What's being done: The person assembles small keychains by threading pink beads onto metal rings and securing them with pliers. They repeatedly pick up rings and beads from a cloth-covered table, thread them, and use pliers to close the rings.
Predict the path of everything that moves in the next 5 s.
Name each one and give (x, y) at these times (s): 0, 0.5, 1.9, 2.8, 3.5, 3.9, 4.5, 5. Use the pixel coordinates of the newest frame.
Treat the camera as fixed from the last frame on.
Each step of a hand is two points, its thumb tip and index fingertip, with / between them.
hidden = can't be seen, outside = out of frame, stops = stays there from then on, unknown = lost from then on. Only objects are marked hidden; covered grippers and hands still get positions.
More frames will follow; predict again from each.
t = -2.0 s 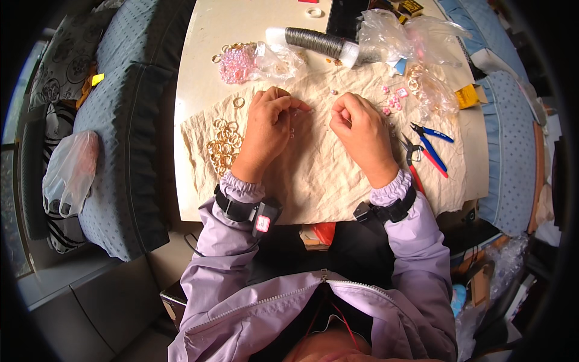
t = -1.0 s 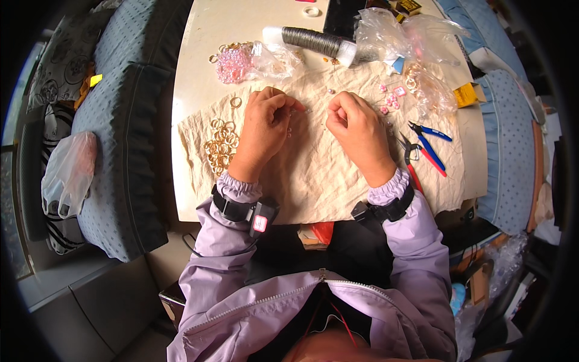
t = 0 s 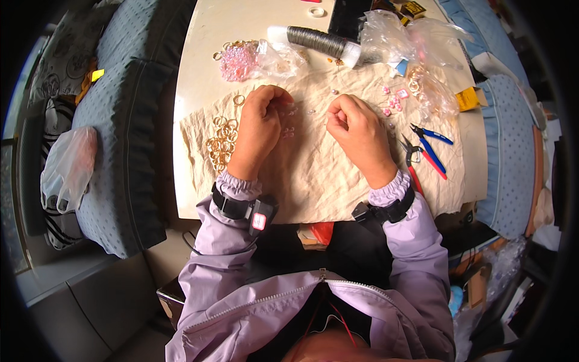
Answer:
thin wire strung with pink beads: (327, 124) (327, 123) (318, 112) (318, 117) (317, 114) (315, 115) (313, 117) (312, 119)
left hand: (273, 107)/(287, 102) (290, 113)/(298, 107) (276, 109)/(278, 104) (292, 122)/(290, 115) (297, 124)/(292, 115) (291, 123)/(292, 115) (294, 123)/(293, 115) (303, 124)/(299, 117)
right hand: (332, 115)/(338, 112) (331, 114)/(337, 111) (323, 114)/(326, 109) (326, 117)/(328, 115) (325, 116)/(328, 113) (322, 119)/(328, 118) (319, 118)/(324, 117) (316, 118)/(322, 115)

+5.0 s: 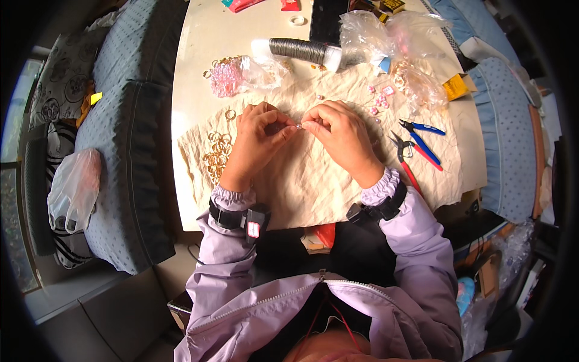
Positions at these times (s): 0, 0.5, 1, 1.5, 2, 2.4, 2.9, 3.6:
thin wire strung with pink beads: (302, 126) (301, 123) (318, 128) (318, 128) (313, 120) (301, 117) (302, 118) (324, 130)
left hand: (294, 131)/(289, 125) (291, 123)/(288, 125) (273, 112)/(274, 112) (286, 120)/(288, 116) (296, 125)/(292, 120) (297, 123)/(294, 118) (287, 119)/(283, 119) (273, 123)/(272, 122)
right hand: (306, 124)/(312, 121) (309, 122)/(312, 118) (322, 119)/(328, 118) (321, 120)/(327, 119) (319, 121)/(321, 120) (308, 120)/(312, 116) (312, 120)/(310, 113) (313, 131)/(317, 130)

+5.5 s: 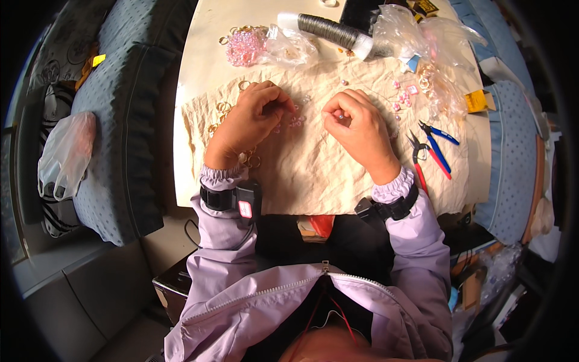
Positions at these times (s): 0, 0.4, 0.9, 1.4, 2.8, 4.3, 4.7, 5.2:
thin wire strung with pink beads: (341, 117) (345, 113) (348, 111) (344, 113) (346, 111) (320, 111) (316, 110) (376, 136)
left hand: (281, 112)/(287, 110) (281, 112)/(286, 103) (287, 111)/(290, 101) (292, 111)/(292, 103) (298, 110)/(299, 104) (309, 113)/(300, 105) (311, 111)/(308, 106) (294, 111)/(294, 109)
right hand: (330, 114)/(334, 114) (334, 111)/(340, 110) (336, 109)/(342, 109) (332, 112)/(338, 112) (334, 108)/(339, 106) (325, 112)/(331, 112) (320, 113)/(325, 108) (404, 132)/(399, 125)

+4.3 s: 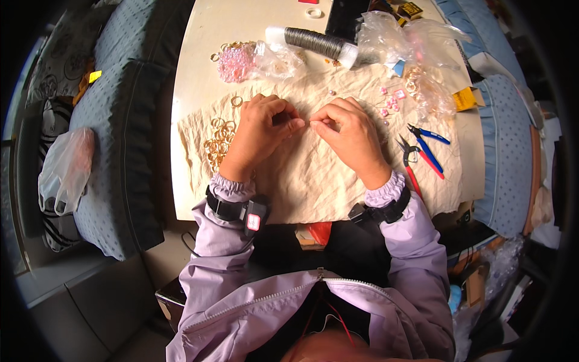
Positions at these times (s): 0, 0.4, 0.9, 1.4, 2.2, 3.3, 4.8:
thin wire strung with pink beads: (310, 122) (306, 121) (366, 143) (356, 136) (304, 111) (383, 126) (385, 127)
left hand: (300, 124)/(292, 117) (302, 122)/(299, 118) (285, 123)/(285, 121) (284, 127)/(285, 122) (293, 119)/(288, 116) (288, 112)/(293, 108) (289, 112)/(290, 109)
right hand: (315, 123)/(321, 122) (311, 124)/(315, 119) (393, 136)/(388, 130) (365, 142)/(364, 135) (310, 115)/(312, 110) (325, 112)/(330, 108) (327, 114)/(333, 111)

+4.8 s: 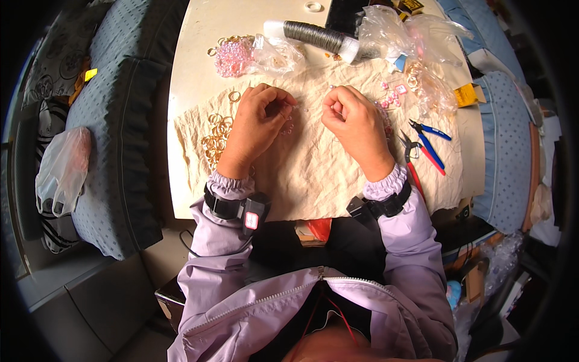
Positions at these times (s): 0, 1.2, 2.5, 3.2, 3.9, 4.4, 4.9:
left hand: (288, 107)/(290, 104) (296, 113)/(298, 106) (295, 106)/(293, 102) (275, 101)/(274, 102) (291, 125)/(287, 116) (292, 118)/(287, 112) (293, 111)/(288, 110)
right hand: (327, 109)/(333, 106) (326, 110)/(331, 108) (314, 107)/(319, 103) (316, 116)/(322, 115) (315, 117)/(322, 117) (307, 117)/(312, 112) (311, 113)/(315, 110)

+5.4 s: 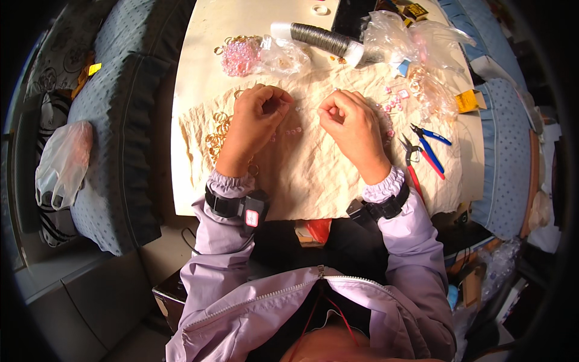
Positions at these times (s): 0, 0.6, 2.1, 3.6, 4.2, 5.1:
thin wire strung with pink beads: (389, 126) (389, 126) (388, 126) (384, 115) (381, 111) (386, 129)
left hand: (285, 104)/(286, 101) (293, 113)/(293, 105) (303, 112)/(299, 107) (281, 159)/(277, 157) (288, 161)/(284, 156) (290, 158)/(286, 155)
right hand: (324, 111)/(330, 112) (323, 112)/(330, 113) (318, 111)/(324, 109) (362, 151)/(354, 132) (318, 105)/(311, 97) (404, 143)/(402, 134)

